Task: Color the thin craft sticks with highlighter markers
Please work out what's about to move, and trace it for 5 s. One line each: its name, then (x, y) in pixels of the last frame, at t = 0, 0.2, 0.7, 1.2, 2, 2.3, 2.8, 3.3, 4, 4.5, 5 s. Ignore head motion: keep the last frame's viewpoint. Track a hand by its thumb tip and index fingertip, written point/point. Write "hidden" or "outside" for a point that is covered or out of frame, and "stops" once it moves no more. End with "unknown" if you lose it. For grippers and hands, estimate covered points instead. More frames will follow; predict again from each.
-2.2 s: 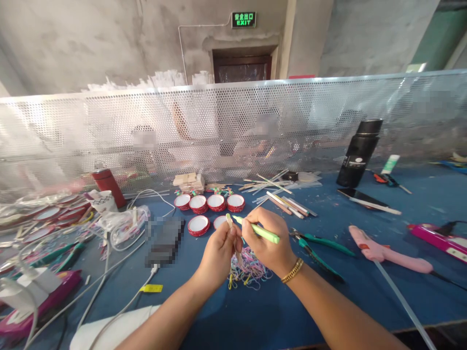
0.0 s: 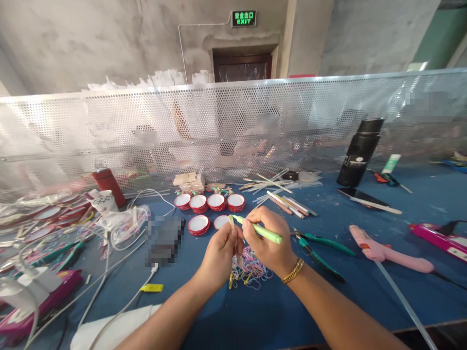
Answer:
light green highlighter marker: (259, 229) (258, 229) (256, 230) (256, 230) (257, 229) (258, 229) (257, 230) (257, 230) (257, 230) (255, 232) (264, 220)
right hand: (246, 220)/(248, 229) (246, 220)/(248, 229) (245, 221)/(248, 231) (245, 222)/(249, 232) (246, 221)/(250, 232) (246, 221)/(250, 232) (244, 222)/(250, 232) (246, 221)/(250, 232) (245, 222)/(250, 233) (244, 222)/(248, 233) (250, 214)/(249, 212)

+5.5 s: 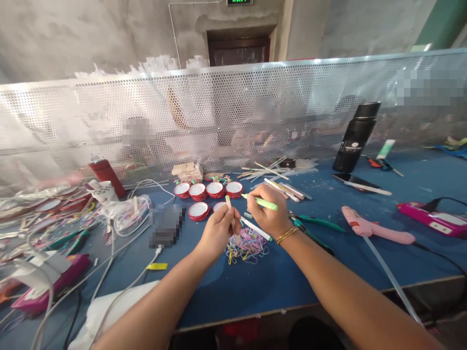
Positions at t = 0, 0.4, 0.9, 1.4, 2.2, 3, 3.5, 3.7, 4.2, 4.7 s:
thin wooden craft stick: (232, 215) (233, 213) (230, 212) (229, 212) (235, 218) (236, 223) stops
left hand: (239, 205)/(239, 217) (240, 206)/(241, 217) (235, 205)/(238, 215) (235, 204)/(236, 215) (244, 210)/(243, 218) (244, 210)/(243, 225) stops
right hand: (249, 195)/(250, 202) (254, 192)/(255, 198) (254, 192)/(255, 199) (247, 196)/(245, 199) (248, 200)/(251, 205) (246, 204)/(248, 210) stops

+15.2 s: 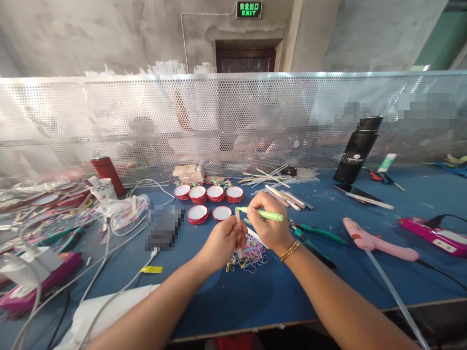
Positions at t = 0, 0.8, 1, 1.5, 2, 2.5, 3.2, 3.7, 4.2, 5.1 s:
light green highlighter marker: (260, 213) (261, 214) (259, 214) (260, 214) (261, 214) (260, 214) (260, 214) (263, 208) (259, 206) (263, 199)
right hand: (250, 207)/(254, 216) (250, 208)/(254, 217) (250, 209)/(253, 217) (250, 208)/(253, 217) (250, 208)/(254, 217) (250, 208)/(253, 218) (249, 209)/(252, 217) (249, 201)/(245, 201) (245, 202)/(247, 206) (249, 198)/(250, 198)

